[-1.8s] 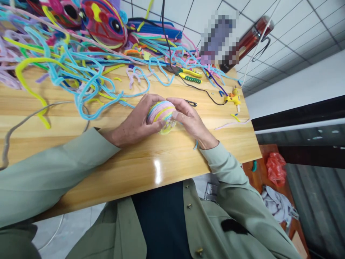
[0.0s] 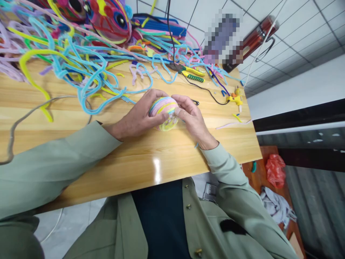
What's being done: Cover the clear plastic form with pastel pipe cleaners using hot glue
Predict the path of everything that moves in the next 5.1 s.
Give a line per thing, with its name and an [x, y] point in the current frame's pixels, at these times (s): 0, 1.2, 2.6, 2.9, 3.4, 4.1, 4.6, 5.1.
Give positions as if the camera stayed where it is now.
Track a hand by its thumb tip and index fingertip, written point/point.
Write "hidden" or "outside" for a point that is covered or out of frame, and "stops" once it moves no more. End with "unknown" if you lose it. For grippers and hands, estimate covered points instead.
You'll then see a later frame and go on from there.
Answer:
clear plastic form wrapped in pastel pipe cleaners: [164, 112] [161, 100] [163, 106] [163, 106] [165, 106] [164, 108] [166, 106] [167, 104]
left hand: [172, 116]/[169, 101] [153, 84]/[164, 84] unknown
right hand: [172, 108]/[172, 99] [173, 116]/[178, 93] [166, 126]/[170, 108] [165, 124]/[168, 104] [167, 125]/[173, 103] [169, 127]/[173, 107] [168, 126]/[175, 102] [167, 126]/[175, 103]

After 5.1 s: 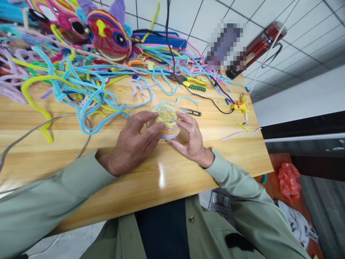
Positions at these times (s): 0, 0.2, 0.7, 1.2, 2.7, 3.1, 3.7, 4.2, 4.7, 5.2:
clear plastic form wrapped in pastel pipe cleaners: [166, 121] [167, 120] [167, 120] [163, 119] [166, 122] [162, 121] [162, 119] [161, 119] [160, 115] [161, 118]
yellow hot glue gun: [242, 107] [242, 107] [242, 107] [242, 107] hidden hidden [265, 99] [214, 93] [210, 104] [208, 107]
left hand: [158, 133]/[165, 126] [156, 131]/[165, 121] [154, 130]/[166, 122] [158, 130]/[168, 120] [160, 138]/[167, 127] [158, 136]/[163, 125] [157, 132]/[156, 117] [154, 131]/[162, 121] [160, 130]/[157, 116] [170, 126]/[161, 106]
right hand: [167, 142]/[175, 121] [166, 141]/[174, 120] [164, 139]/[172, 121] [163, 139]/[167, 120] unknown

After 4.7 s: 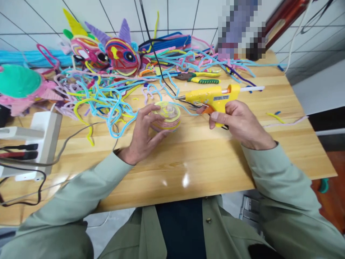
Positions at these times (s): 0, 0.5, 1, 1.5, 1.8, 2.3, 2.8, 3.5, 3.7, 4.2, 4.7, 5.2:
clear plastic form wrapped in pastel pipe cleaners: [166, 117] [167, 119] [168, 119] [167, 123] [169, 125] stops
yellow hot glue gun: [215, 98] [207, 104] [203, 110] [199, 120] stops
left hand: [167, 130]/[163, 118] [176, 126]/[166, 108] [174, 126]/[167, 110] [172, 131]/[165, 114] [173, 133]/[168, 117] [171, 131]/[169, 116] stops
right hand: [207, 116]/[209, 120] [205, 120]/[210, 129] [201, 123]/[202, 125] [199, 133]/[205, 134] [198, 134]/[199, 133] [199, 135]/[194, 128] [200, 134]/[199, 131] stops

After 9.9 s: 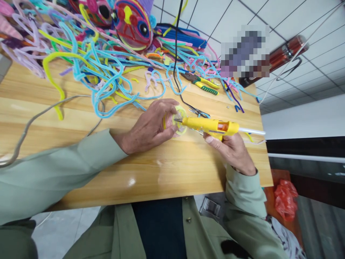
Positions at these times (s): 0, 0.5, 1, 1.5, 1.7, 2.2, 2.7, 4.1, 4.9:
yellow hot glue gun: [213, 127] [213, 127] [213, 127] [213, 128] [213, 128] [213, 129] [213, 128] [228, 129] [214, 133]
right hand: [204, 139]/[201, 137] [202, 139]/[200, 137] [204, 139]/[201, 139] [203, 139]/[203, 138] [203, 140]/[202, 138] [203, 140]/[203, 139] [203, 140]/[205, 141] [215, 141]/[213, 141] [207, 146]/[206, 144]

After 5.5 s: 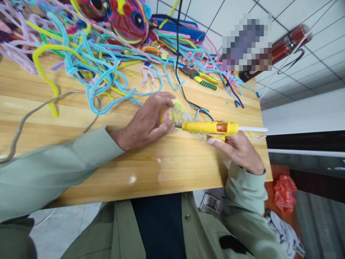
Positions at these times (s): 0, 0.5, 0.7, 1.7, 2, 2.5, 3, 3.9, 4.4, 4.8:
yellow hot glue gun: [213, 129] [212, 129] [214, 128] [212, 130] [216, 131] [213, 133] [212, 134] [213, 135] [212, 136] [211, 138]
right hand: [207, 141]/[207, 142] [205, 142]/[204, 139] [207, 140]/[204, 131] [208, 143]/[203, 137] [211, 142]/[204, 137] [207, 142]/[203, 139] [207, 143]/[202, 139] [208, 144]/[203, 138] stops

